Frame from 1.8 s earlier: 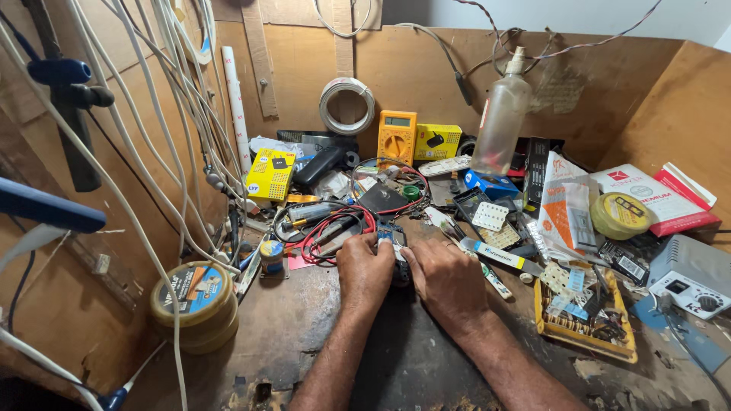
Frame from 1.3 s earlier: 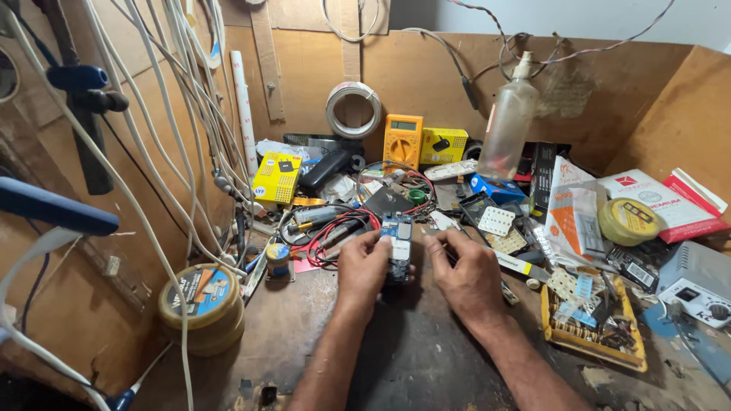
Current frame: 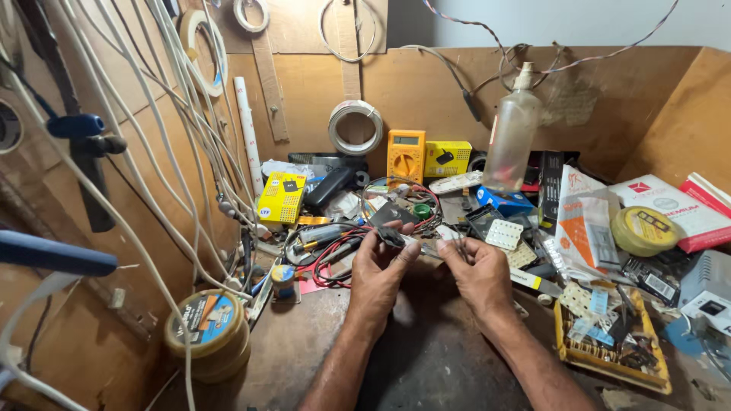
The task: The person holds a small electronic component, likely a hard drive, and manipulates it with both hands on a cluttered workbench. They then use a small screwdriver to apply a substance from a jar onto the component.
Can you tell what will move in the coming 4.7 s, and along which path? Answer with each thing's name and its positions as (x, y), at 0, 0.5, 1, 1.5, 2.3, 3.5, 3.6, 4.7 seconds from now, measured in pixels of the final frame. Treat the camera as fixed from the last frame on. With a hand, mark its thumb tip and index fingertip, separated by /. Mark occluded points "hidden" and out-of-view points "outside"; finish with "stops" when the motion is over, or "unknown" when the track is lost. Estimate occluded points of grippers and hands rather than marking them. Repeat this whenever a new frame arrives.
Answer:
opened mobile phone with blue circuit board: (405, 243) (389, 234) stops
thin metal hand tool: (460, 245) (433, 251) (412, 245) stops
left hand: (413, 246)/(401, 223) (386, 229)/(381, 213) (390, 232)/(382, 217) (392, 232)/(383, 217) (398, 230)/(383, 222) stops
right hand: (440, 241)/(436, 250) (436, 237)/(432, 236) (418, 254)/(414, 241) (419, 257)/(415, 246) stops

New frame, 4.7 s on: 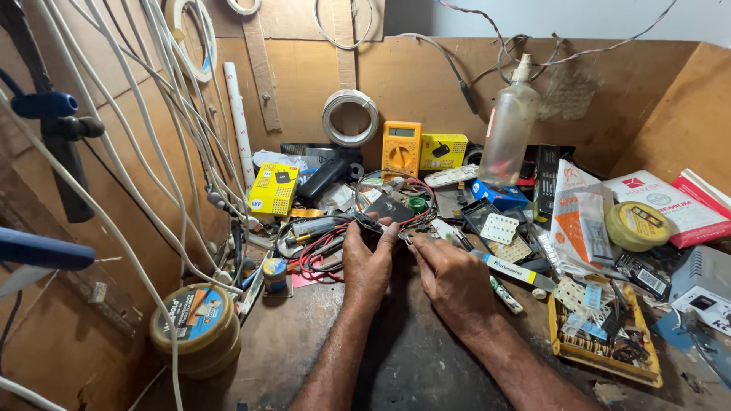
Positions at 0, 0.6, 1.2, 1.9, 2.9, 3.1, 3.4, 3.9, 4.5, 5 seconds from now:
thin metal hand tool: (408, 240) (418, 236) (411, 241) (415, 255) (417, 238) (415, 240) (416, 243) (410, 245) (411, 243) (415, 241)
left hand: (394, 226)/(379, 214) (388, 224)/(376, 209) (374, 221)/(387, 217) (382, 222)/(384, 213) (384, 222)/(384, 215) (386, 225)/(379, 208) (392, 227)/(381, 209) (396, 234)/(384, 212) stops
right hand: (417, 253)/(414, 238) (421, 240)/(424, 232) (418, 254)/(419, 245) (418, 259)/(419, 254) (421, 247)/(426, 244) stops

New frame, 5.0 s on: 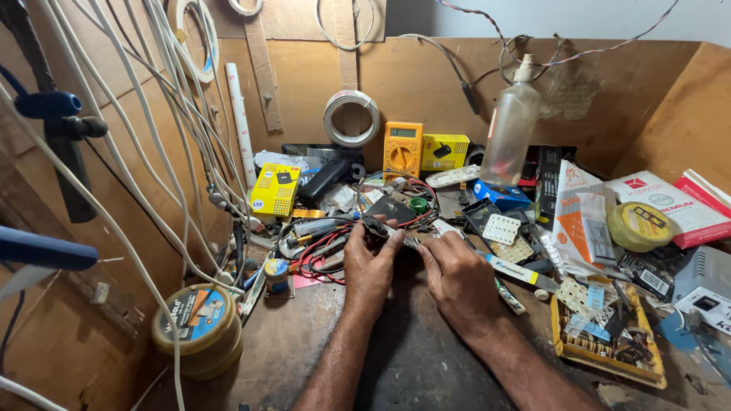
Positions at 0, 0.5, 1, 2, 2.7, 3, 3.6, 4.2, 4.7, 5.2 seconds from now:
opened mobile phone with blue circuit board: (387, 232) (389, 232) (390, 233) (389, 233) (389, 232) (389, 233) (385, 230) (408, 262) (414, 227) (410, 230)
thin metal hand tool: (417, 242) (411, 247) (412, 247) (411, 245) (411, 246) (425, 246) (454, 244) (459, 241) (458, 294) (461, 285)
left hand: (400, 232)/(385, 217) (400, 235)/(386, 216) (402, 236)/(387, 217) (401, 235)/(385, 215) (404, 236)/(388, 216) (403, 234)/(386, 219) (373, 219)/(394, 221) (397, 225)/(429, 249) (393, 227)/(395, 226) (375, 219)/(381, 195)
right hand: (420, 250)/(424, 244) (417, 255)/(420, 252) (417, 253)/(421, 250) (418, 254)/(420, 252) (417, 256)/(419, 250) (423, 249)/(428, 247) (435, 231)/(443, 239) (435, 228)/(430, 232) (448, 233)/(440, 240) (439, 236)/(436, 245)

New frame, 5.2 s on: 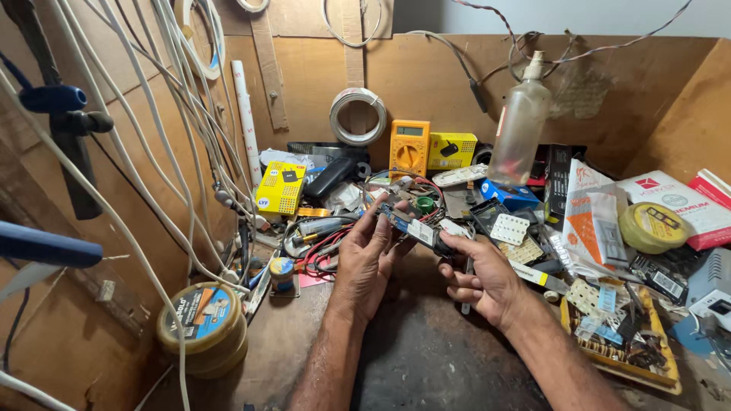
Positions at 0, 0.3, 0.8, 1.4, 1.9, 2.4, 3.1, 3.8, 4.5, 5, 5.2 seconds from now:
opened mobile phone with blue circuit board: (416, 229) (413, 233) (420, 253) (417, 248) (418, 248) (417, 246) (416, 245) (423, 246) stops
thin metal hand tool: (467, 285) (464, 292) (449, 227) (418, 236) (414, 238) (415, 239) (416, 238) (437, 232) (459, 230) (449, 232) (443, 229)
left hand: (381, 218)/(386, 194) (373, 216)/(381, 203) (392, 225)/(398, 218) (394, 227)/(396, 215) (397, 229)/(398, 218) (399, 229)/(399, 220) (405, 232)/(404, 222) (408, 231)/(403, 222) stops
right hand: (445, 236)/(442, 245) (444, 233)/(442, 252) (457, 221)/(448, 233) (433, 243)/(430, 237) (426, 248)/(422, 235) (425, 247)/(423, 237) (427, 248)/(425, 239) (442, 232)/(442, 227) (453, 234)/(465, 218) (449, 242)/(452, 228) (449, 235)/(449, 231)

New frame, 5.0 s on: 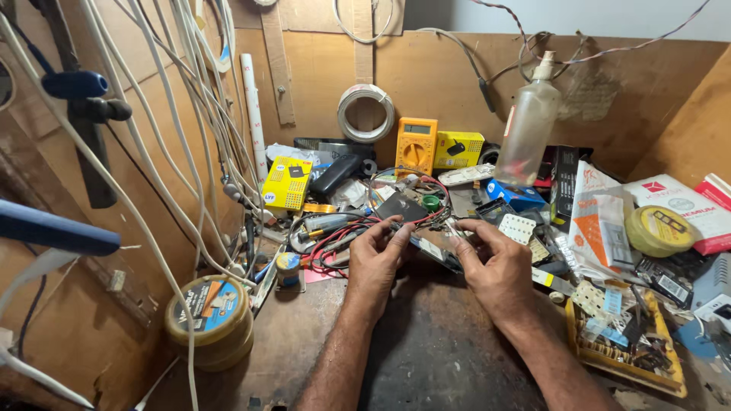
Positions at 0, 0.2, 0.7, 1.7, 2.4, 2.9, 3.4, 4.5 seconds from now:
thin metal hand tool: (453, 232) (447, 228) (438, 239) (427, 241) stops
right hand: (453, 242)/(456, 228) (453, 235)/(454, 230) (445, 246)/(445, 238) (437, 247)/(441, 244) stops

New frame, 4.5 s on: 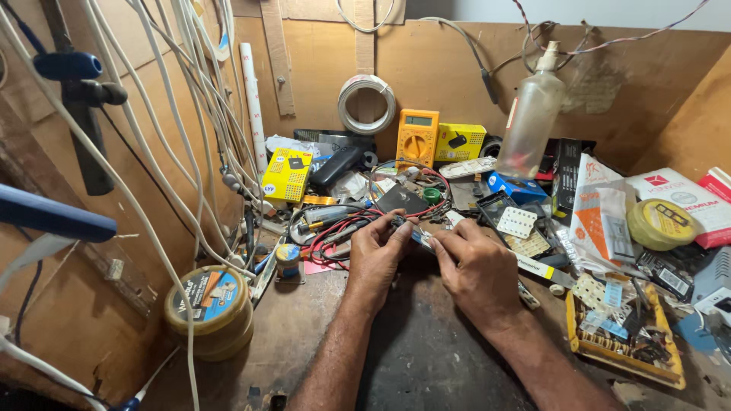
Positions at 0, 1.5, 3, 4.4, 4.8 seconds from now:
thin metal hand tool: (425, 233) (427, 234) (425, 232) (451, 224) (441, 228)
right hand: (434, 243)/(436, 239) (436, 241)/(438, 234) (434, 242)/(437, 236) (458, 225)/(456, 222) (446, 233)/(449, 230)

